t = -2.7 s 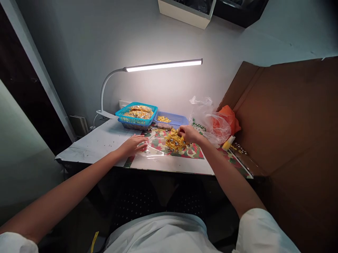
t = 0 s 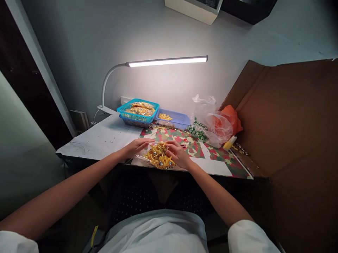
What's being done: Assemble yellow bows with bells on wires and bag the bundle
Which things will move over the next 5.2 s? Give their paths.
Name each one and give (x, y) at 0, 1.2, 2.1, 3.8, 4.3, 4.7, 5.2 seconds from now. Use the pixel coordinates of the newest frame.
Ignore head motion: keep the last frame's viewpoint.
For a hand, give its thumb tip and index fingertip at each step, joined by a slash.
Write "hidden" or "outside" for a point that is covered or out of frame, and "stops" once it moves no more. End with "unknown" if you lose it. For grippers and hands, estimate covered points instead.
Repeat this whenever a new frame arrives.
bundle of yellow bows with silver bells: (160, 156) (160, 154) (156, 154) (148, 154) (147, 155) (142, 149) (142, 162)
clear cellophane bag: (152, 157) (152, 156) (153, 153) (151, 155) (150, 155) (143, 145) (142, 158)
left hand: (150, 145)/(155, 142) (148, 146)/(155, 144) (147, 143)/(150, 137) (150, 160)/(154, 140) (147, 160)/(152, 141) (140, 151)/(138, 132) (158, 149)/(147, 153)
right hand: (166, 152)/(163, 149) (170, 158)/(163, 149) (161, 157)/(160, 147) (171, 154)/(170, 161) unknown

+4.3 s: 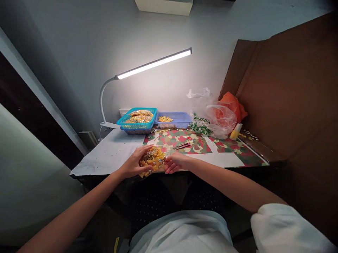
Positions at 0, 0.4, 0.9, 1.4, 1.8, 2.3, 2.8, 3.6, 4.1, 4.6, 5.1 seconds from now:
bundle of yellow bows with silver bells: (152, 160) (144, 156) (146, 169) (155, 160) stops
clear cellophane bag: (154, 160) (144, 152) (146, 164) (157, 160) stops
left hand: (152, 165)/(154, 145) (142, 159)/(136, 140) (160, 153)/(151, 159) (170, 152)/(175, 138) (173, 183)/(174, 188) (174, 176)/(175, 176) stops

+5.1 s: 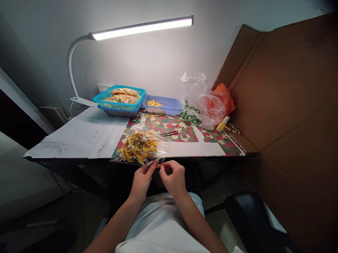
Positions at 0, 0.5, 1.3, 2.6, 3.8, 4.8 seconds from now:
right hand: (163, 167)/(160, 169) (162, 166)/(158, 169) (160, 167)/(161, 173) (161, 166)/(161, 172) (157, 167)/(158, 172) (155, 165)/(157, 169)

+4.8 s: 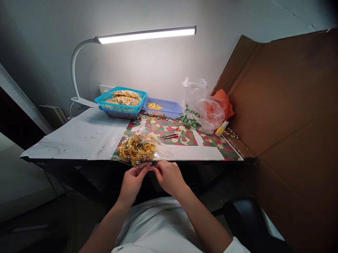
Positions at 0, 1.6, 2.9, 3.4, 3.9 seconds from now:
bundle of yellow bows with silver bells: (137, 150) (135, 143) (140, 120) (150, 116) (153, 114)
clear cellophane bag: (140, 150) (131, 146) (141, 118) (150, 114) (153, 112)
left hand: (152, 165)/(152, 164) (107, 157)/(111, 147) (124, 96)/(122, 100) (140, 95)/(137, 96) (136, 93)/(136, 94)
right hand: (155, 168)/(156, 172) (228, 133)/(231, 132) (161, 105)/(164, 107) (169, 103)/(170, 103) (171, 100)/(170, 101)

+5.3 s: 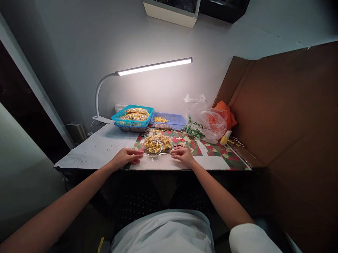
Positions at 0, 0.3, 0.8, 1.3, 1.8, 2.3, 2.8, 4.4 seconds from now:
left hand: (145, 156)/(145, 154) (146, 154)/(144, 156) (146, 151)/(144, 155) (148, 151)/(144, 154) (148, 150)/(144, 153) (148, 148)/(143, 153) (145, 149)/(144, 151) (146, 146)/(146, 144)
right hand: (171, 157)/(171, 153) (171, 154)/(172, 155) (170, 152)/(172, 155) (169, 152)/(173, 154) (172, 149)/(171, 150) stops

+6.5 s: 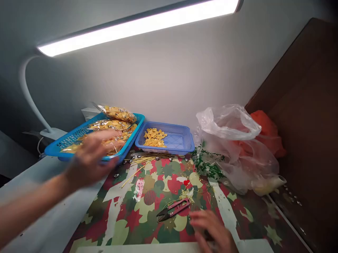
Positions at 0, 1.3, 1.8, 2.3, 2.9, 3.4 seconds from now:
bunch of gold wires: (143, 162) (163, 156) (162, 159) stops
left hand: (118, 157)/(128, 146) (154, 162)/(158, 161) (154, 164)/(158, 161) (151, 155)/(157, 153) (154, 168)/(158, 153) (155, 163)/(156, 147)
right hand: (195, 220)/(186, 213) (170, 162)/(169, 162) (173, 174)/(169, 174) (140, 182)/(137, 177) (189, 170)/(184, 169) (181, 143)/(177, 141)

